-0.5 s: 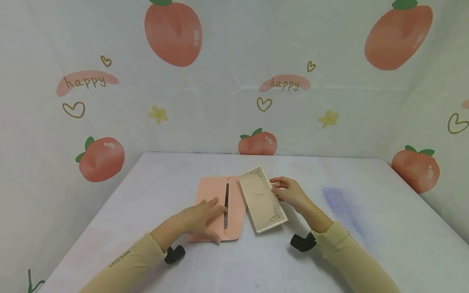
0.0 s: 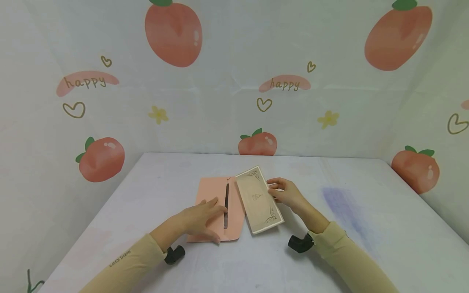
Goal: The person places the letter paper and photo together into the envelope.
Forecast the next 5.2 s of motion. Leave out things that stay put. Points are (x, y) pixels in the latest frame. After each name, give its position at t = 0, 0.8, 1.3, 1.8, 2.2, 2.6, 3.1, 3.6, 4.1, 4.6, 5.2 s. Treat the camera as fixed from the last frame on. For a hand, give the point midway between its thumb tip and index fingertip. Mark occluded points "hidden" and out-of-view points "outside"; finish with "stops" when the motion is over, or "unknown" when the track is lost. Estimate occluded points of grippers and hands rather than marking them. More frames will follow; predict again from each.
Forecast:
cream letter paper with ornate border, stacked with a photo: (259, 200) (254, 201) (251, 202) (249, 203) (247, 203) (243, 203) (239, 204) (238, 205) (237, 206) stops
right hand: (266, 188) (262, 189) (259, 190) (257, 191) (255, 191) (251, 192) (248, 194) (245, 195) (243, 197) (240, 198) (239, 200)

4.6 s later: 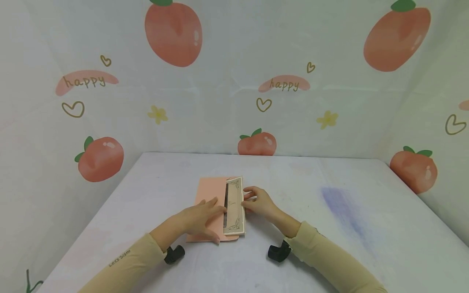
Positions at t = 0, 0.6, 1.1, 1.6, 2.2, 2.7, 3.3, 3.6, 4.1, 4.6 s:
right hand: (240, 198) (238, 200) (237, 199) (235, 198) (234, 199) (232, 198) (231, 199) (230, 200) stops

